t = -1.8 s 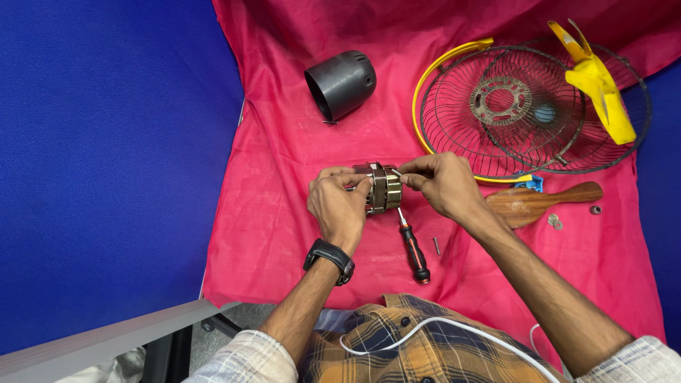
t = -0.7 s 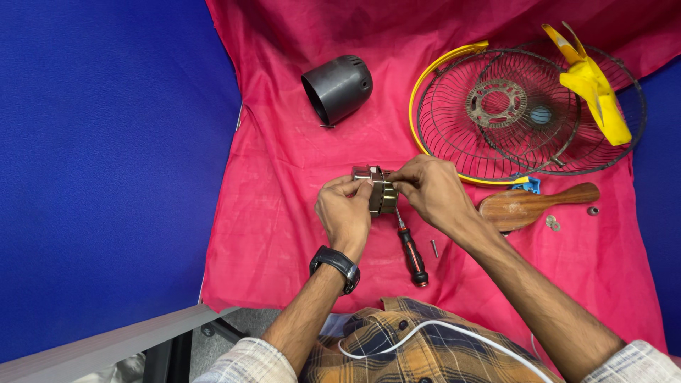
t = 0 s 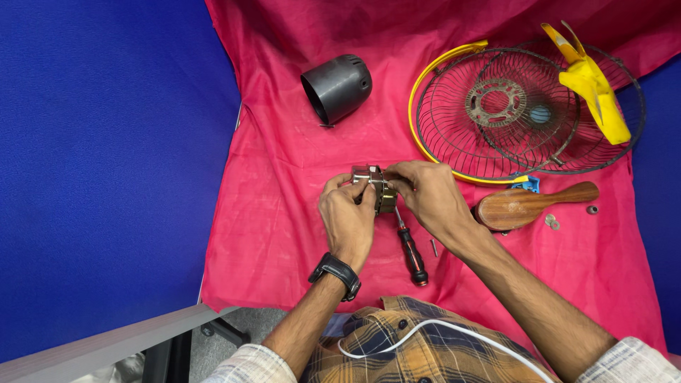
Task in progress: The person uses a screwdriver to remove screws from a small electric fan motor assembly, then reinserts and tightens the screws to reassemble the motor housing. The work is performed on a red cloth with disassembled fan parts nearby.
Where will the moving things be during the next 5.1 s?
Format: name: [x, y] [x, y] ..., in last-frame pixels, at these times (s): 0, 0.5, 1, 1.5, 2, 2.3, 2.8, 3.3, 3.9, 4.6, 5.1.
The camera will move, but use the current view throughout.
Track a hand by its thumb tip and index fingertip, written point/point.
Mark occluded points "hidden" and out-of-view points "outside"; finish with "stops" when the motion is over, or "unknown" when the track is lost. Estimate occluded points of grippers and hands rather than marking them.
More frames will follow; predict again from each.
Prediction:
right hand: [394, 186]/[389, 171] [394, 185]/[385, 171] [398, 180]/[397, 160] [398, 183]/[399, 164] [394, 174]/[392, 176] [396, 174]/[392, 175] [395, 171]/[391, 175] [392, 182]/[390, 177] [392, 180]/[388, 175] [391, 182]/[388, 176] [391, 172]/[386, 174]

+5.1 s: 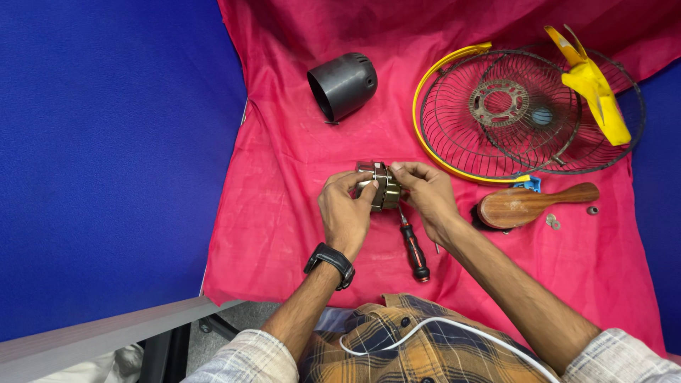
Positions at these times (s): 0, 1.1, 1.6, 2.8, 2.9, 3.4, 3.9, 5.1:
black and red screwdriver: [412, 246] [412, 246] [411, 244] [444, 200] stops
right hand: [397, 167]/[391, 169] [427, 173]/[422, 175] [404, 244]/[423, 240] [450, 212]/[443, 193] [451, 214]/[444, 194] [451, 214]/[444, 194] [443, 221]/[460, 190] [441, 218]/[457, 198]

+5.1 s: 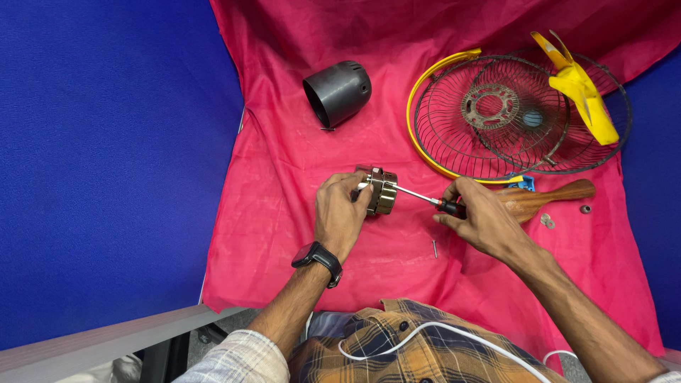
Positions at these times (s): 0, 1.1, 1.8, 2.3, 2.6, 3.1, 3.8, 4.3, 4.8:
right hand: [435, 218]/[450, 198] [442, 206]/[447, 196] [441, 217]/[458, 197] [442, 221]/[460, 196] [446, 203]/[447, 196] [442, 207]/[452, 194] [449, 205]/[453, 200] [444, 217]/[460, 202] [445, 212]/[462, 198]

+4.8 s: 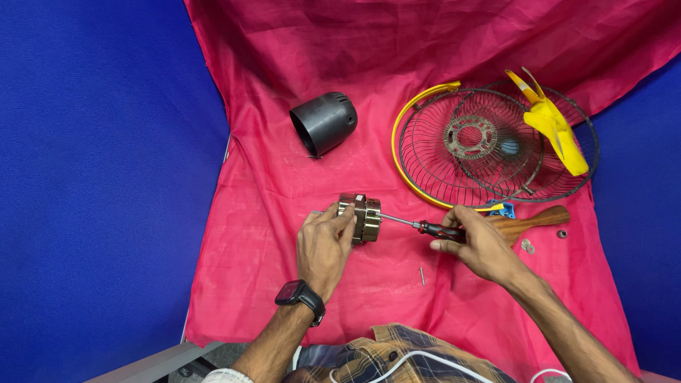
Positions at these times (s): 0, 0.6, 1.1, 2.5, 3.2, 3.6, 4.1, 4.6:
right hand: [432, 243]/[449, 228] [439, 232]/[440, 229] [433, 244]/[449, 228] [436, 238]/[435, 230] [430, 247]/[442, 233] [435, 234]/[436, 232] [426, 247]/[443, 233] [428, 232]/[433, 226]

